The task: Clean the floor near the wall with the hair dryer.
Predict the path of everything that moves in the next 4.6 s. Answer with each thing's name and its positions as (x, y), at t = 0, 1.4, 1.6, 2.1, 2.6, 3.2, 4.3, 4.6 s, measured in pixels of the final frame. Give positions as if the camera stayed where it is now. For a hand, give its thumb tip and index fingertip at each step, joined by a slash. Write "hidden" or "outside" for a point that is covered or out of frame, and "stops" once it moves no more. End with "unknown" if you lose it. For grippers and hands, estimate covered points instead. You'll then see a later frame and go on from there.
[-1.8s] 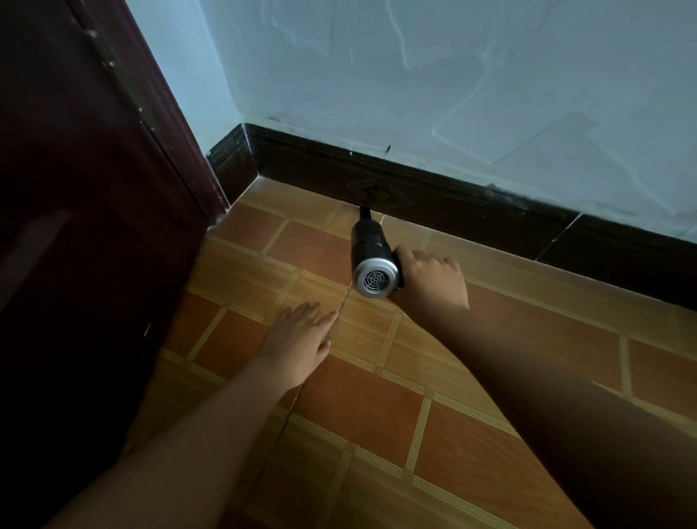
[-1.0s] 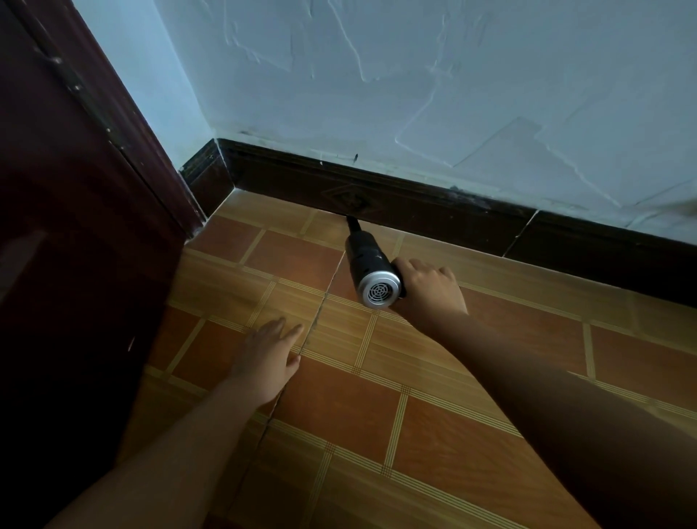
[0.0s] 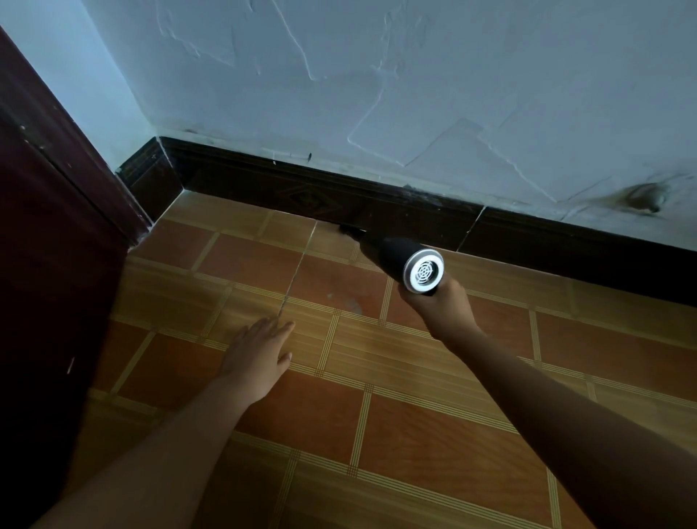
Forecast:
black handheld vacuum shaped like a hair dryer: (396, 255) (465, 246) (489, 253) (512, 266) (544, 265) (605, 279) (612, 289) (616, 290)
left hand: (295, 346)/(294, 309) (301, 355)/(305, 318) (297, 358)/(303, 318) (310, 357)/(305, 320) (431, 331)/(439, 303) (495, 360)/(506, 329) (501, 361)/(510, 332) (496, 364)/(505, 335)
right hand: (399, 289)/(409, 272) (461, 266)/(471, 272) (483, 273)/(491, 278) (509, 286)/(508, 291) (545, 286)/(538, 292) (605, 299)/(599, 304) (611, 305)/(606, 310) (616, 307)/(612, 311)

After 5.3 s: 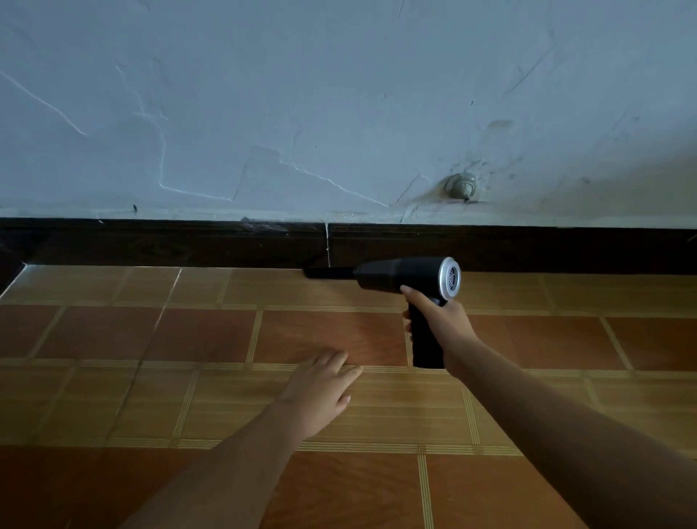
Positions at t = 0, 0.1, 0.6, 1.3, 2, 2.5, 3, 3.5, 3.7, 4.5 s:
black handheld vacuum shaped like a hair dryer: (402, 275) (412, 276) (454, 283) (451, 279) (497, 284) (464, 279) (519, 282) (551, 282) (548, 278) (583, 273)
left hand: (354, 387)/(365, 354) (354, 388)/(367, 356) (380, 383)/(392, 350) (389, 375)/(397, 341) (402, 375)/(409, 341) (417, 377)/(420, 344) (457, 377)/(458, 343) (477, 368)/(472, 336) (495, 372)/(493, 339) (518, 368)/(519, 334)
right hand: (401, 291)/(406, 295) (410, 292)/(416, 296) (455, 301)/(458, 304) (450, 297)/(457, 298) (498, 303)/(499, 306) (465, 295)/(469, 301) (520, 297)/(523, 302) (557, 297)/(550, 301) (553, 292)/(545, 299) (587, 288)/(586, 294)

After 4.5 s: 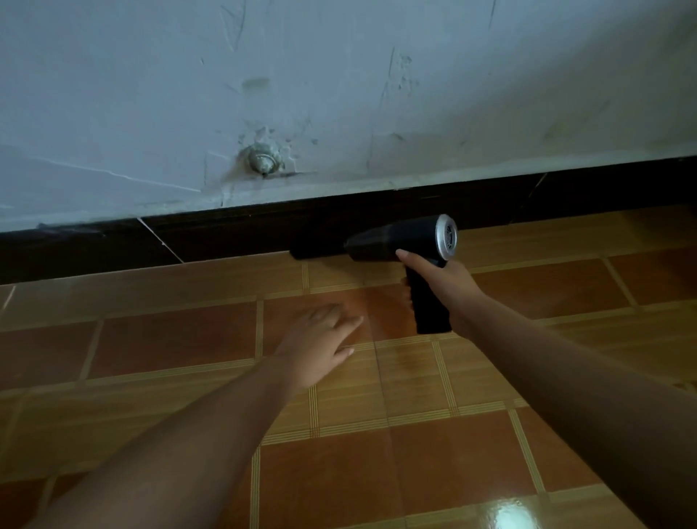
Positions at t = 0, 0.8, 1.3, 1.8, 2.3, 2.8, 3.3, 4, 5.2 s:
black handheld vacuum shaped like a hair dryer: (396, 240) (353, 246) (344, 243) (385, 245) (444, 248) (460, 252) (400, 246) (341, 242) (442, 244)
left hand: (356, 344)/(364, 308) (342, 352)/(346, 317) (332, 359)/(337, 328) stops
right hand: (397, 256)/(405, 262) (351, 262)/(360, 266) (344, 256)/(352, 260) (386, 256)/(392, 263) (448, 253)/(451, 268) (464, 255)/(465, 274) (403, 248)/(408, 262) (344, 242)/(351, 258) (447, 247)/(449, 263)

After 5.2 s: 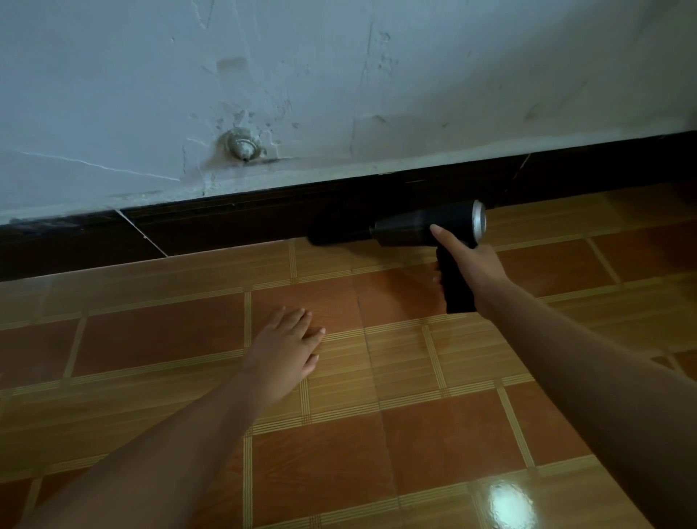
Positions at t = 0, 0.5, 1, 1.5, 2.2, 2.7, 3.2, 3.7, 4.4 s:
black handheld vacuum shaped like a hair dryer: (427, 227) (470, 229) (496, 233) (530, 226) (529, 214) (539, 218) (596, 219) (621, 229) (557, 228)
left hand: (323, 347)/(328, 316) (338, 342)/(334, 315) (394, 306)/(404, 286) (425, 293)/(423, 278) (459, 305)/(469, 280) (452, 304)/(456, 282) (464, 308)/(474, 285) (472, 318)/(487, 291) (471, 321)/(485, 293)
right hand: (432, 229)/(435, 246) (474, 233)/(476, 254) (500, 243)/(499, 261) (534, 238)/(536, 253) (534, 226)/(537, 240) (544, 229)/(545, 246) (600, 232)/(601, 245) (628, 239)/(619, 254) (563, 240)/(560, 258)

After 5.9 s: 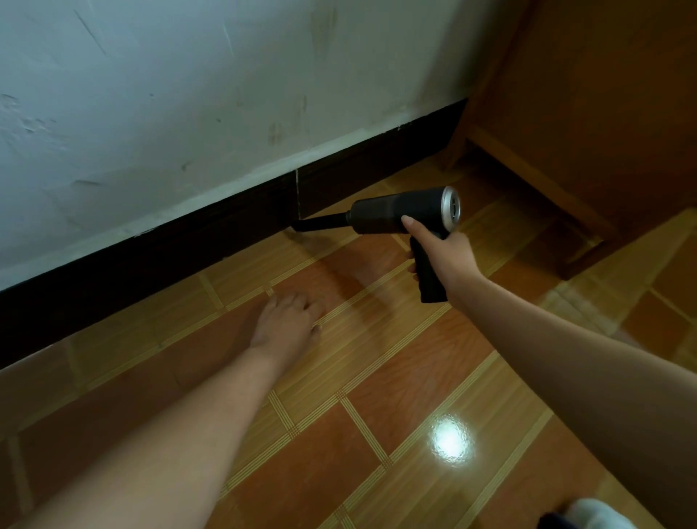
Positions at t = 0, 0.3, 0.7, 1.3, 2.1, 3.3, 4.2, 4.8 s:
black handheld vacuum shaped like a hair dryer: (400, 213) (426, 206) (443, 186) (461, 190) (429, 196) (485, 187) (514, 175) (479, 184)
left hand: (321, 317)/(326, 290) (334, 316)/(339, 282) (351, 293)/(352, 261) (406, 263)/(402, 229) (383, 289)/(378, 258) (413, 274)/(405, 249) (414, 272)/(406, 247) (396, 280)/(391, 253)
right hand: (406, 219)/(413, 228) (432, 214)/(437, 224) (450, 194)/(457, 205) (462, 197)/(470, 207) (431, 207)/(436, 218) (489, 193)/(484, 209) (514, 181)/(514, 198) (482, 190)/(480, 206)

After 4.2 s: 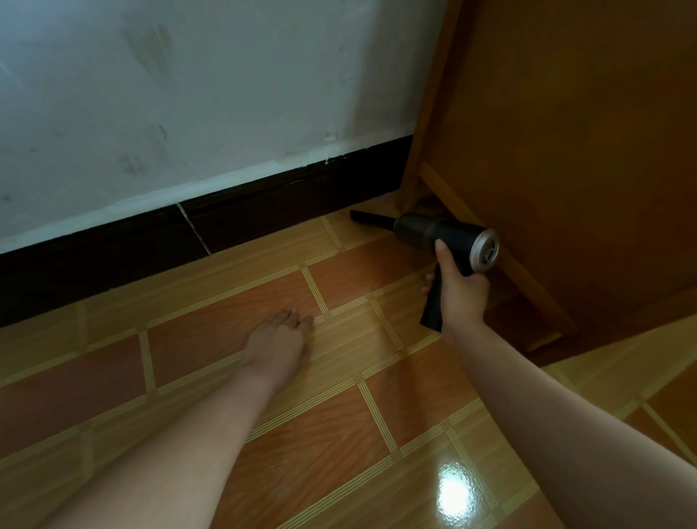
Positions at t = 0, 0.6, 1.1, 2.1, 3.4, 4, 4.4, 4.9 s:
black handheld vacuum shaped like a hair dryer: (439, 236) (386, 242) (315, 255) (387, 247) (372, 253) (376, 243) (393, 210) (392, 219)
left hand: (310, 335)/(314, 301) (283, 344)/(292, 308) (245, 356)/(255, 318) (265, 352)/(275, 316) (265, 351)/(274, 313) (255, 349)/(257, 307) (254, 344)/(256, 301) (246, 342)/(254, 301)
right hand: (437, 243)/(438, 264) (386, 251)/(389, 269) (314, 267)/(324, 279) (387, 255)/(389, 277) (368, 278)/(376, 277) (367, 271)/(364, 282) (409, 229)/(368, 260) (407, 236)/(388, 280)

